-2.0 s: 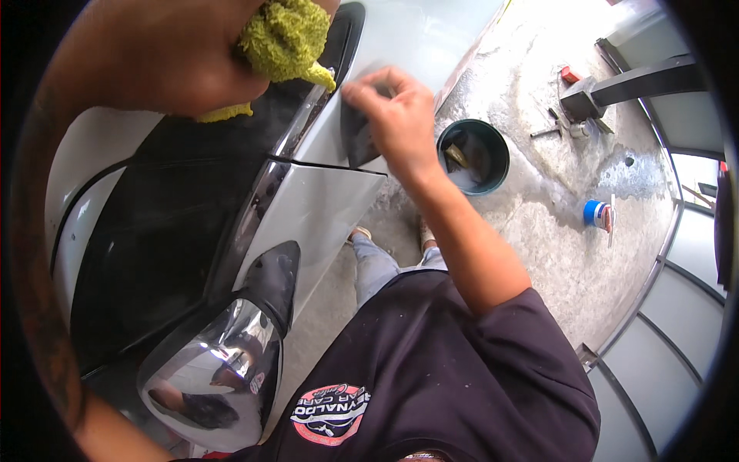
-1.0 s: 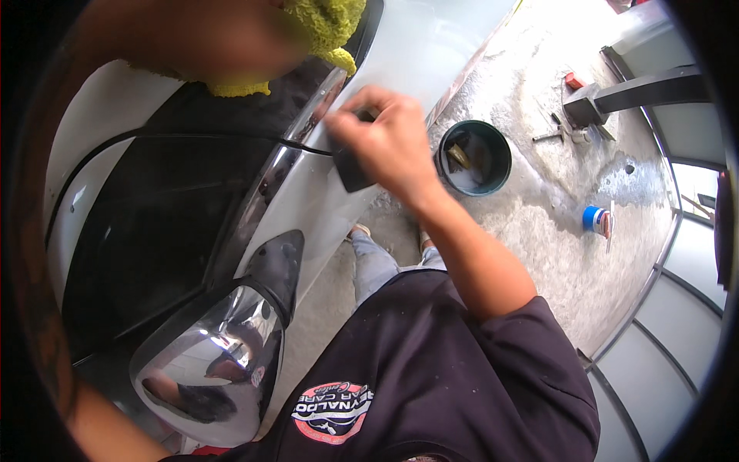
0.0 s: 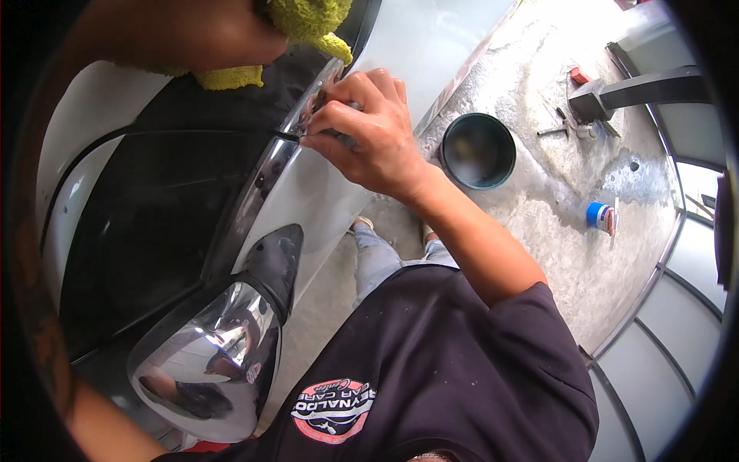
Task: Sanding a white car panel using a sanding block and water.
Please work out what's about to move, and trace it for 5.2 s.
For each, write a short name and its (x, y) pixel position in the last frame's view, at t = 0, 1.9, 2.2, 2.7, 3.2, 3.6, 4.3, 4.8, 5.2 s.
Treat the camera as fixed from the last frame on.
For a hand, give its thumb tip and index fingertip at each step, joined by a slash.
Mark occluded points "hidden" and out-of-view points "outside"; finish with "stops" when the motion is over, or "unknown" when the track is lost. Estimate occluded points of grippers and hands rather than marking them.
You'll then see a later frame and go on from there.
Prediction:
yellow cloth: (300, 23) (282, 19) (291, 22) (230, 27) (440, 64) (454, 171) (486, 155) (321, 15) (144, 28)
sanding block wrapped in gray sandpaper: (344, 129) (348, 127) (368, 116) (346, 193) (513, 266) (427, 406) (518, 287) (402, 100) (333, 127)
left hand: (277, 53)/(291, 20) (273, 58)/(305, 21) (271, 53)/(304, 17) (220, 41)/(260, 3) (433, 57)/(448, 59) (456, 171)/(456, 167) (480, 158)/(483, 149) (286, 3)/outside (107, 41)/outside
right hand: (310, 139)/(319, 126) (323, 137)/(329, 128) (348, 82)/(352, 76) (337, 147)/(344, 144) (513, 263)/(519, 260) (424, 400)/(428, 401) (526, 281)/(526, 276) (392, 134)/(403, 91) (310, 166)/(327, 116)

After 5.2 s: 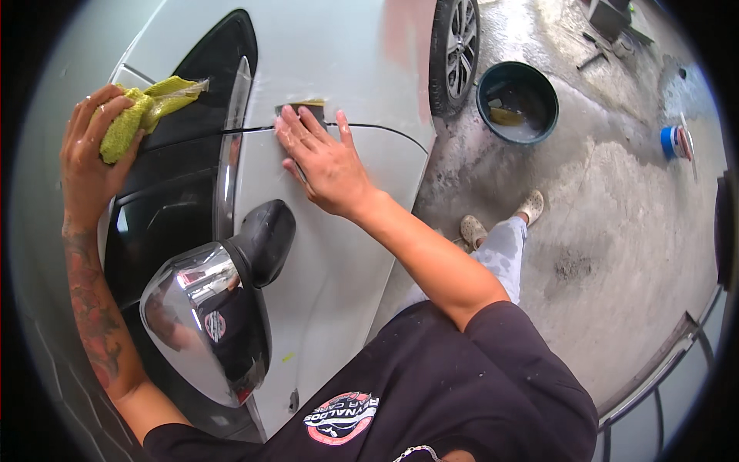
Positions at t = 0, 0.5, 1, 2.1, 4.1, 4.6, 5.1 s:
yellow cloth: (136, 115) (141, 100) (139, 106) (111, 118) hidden (106, 119) hidden
sanding block wrapped in gray sandpaper: (303, 120) (368, 134) (355, 110) (413, 141) (376, 94) (377, 130) (409, 116)
left hand: (122, 127)/(123, 97) (125, 107)/(129, 77) (120, 110)/(125, 79) (92, 127)/(96, 92) unknown
right hand: (299, 157)/(292, 114) (337, 155)/(345, 114) (321, 136)/(345, 87) (398, 150)/(400, 133) (358, 130)/(370, 95) (359, 150)/(369, 111) (372, 125)/(393, 98)

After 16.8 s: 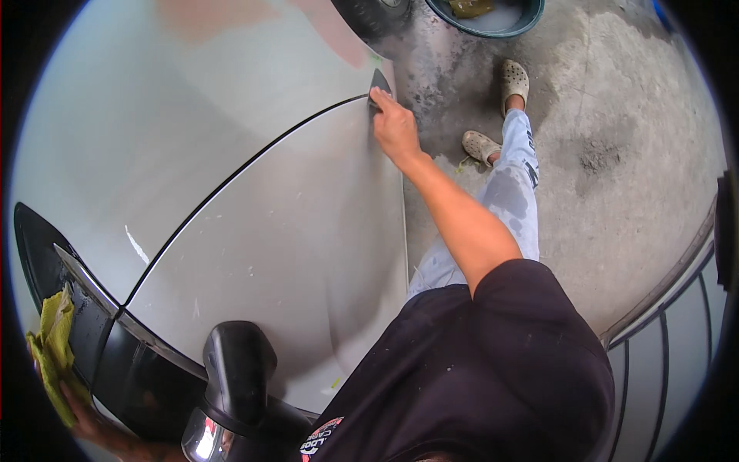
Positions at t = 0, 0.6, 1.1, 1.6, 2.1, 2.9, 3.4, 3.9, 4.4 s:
yellow cloth: hidden hidden (56, 332) (65, 326) (69, 346) (64, 331) stops
sanding block wrapped in gray sandpaper: (379, 89) (290, 120) (260, 126) (187, 80) (143, 114) (148, 188) (184, 153) (235, 141) (207, 112)
right hand: (382, 109)/(373, 86) (318, 158)/(278, 132) (289, 156)/(243, 138) (217, 116)/(169, 97) (170, 145)/(115, 122) (182, 227)/(128, 204) (216, 198)/(159, 163) (228, 168)/(196, 113) (206, 172)/(182, 109)

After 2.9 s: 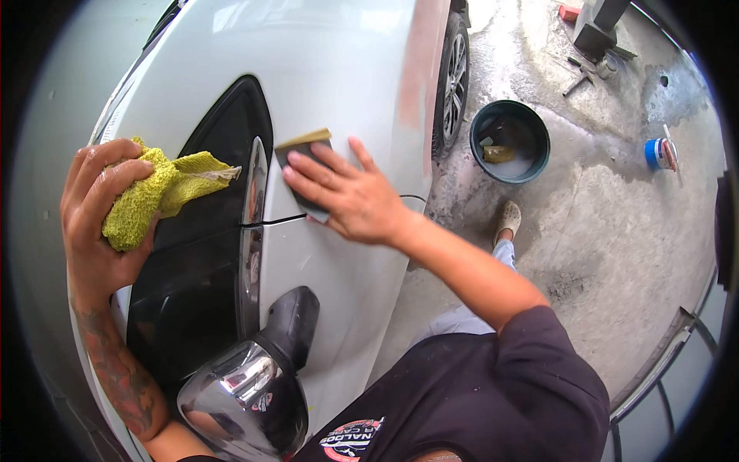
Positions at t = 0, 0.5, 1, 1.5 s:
sanding block wrapped in gray sandpaper: (307, 171) (335, 169) (366, 184) (364, 157)
left hand: (142, 206)/(143, 165) (138, 213)/(137, 174) (141, 218)/(139, 177) (135, 217)/(133, 176)
right hand: (307, 212)/(287, 168) (331, 211)/(319, 162) (346, 198)/(354, 152) (337, 191)/(352, 144)

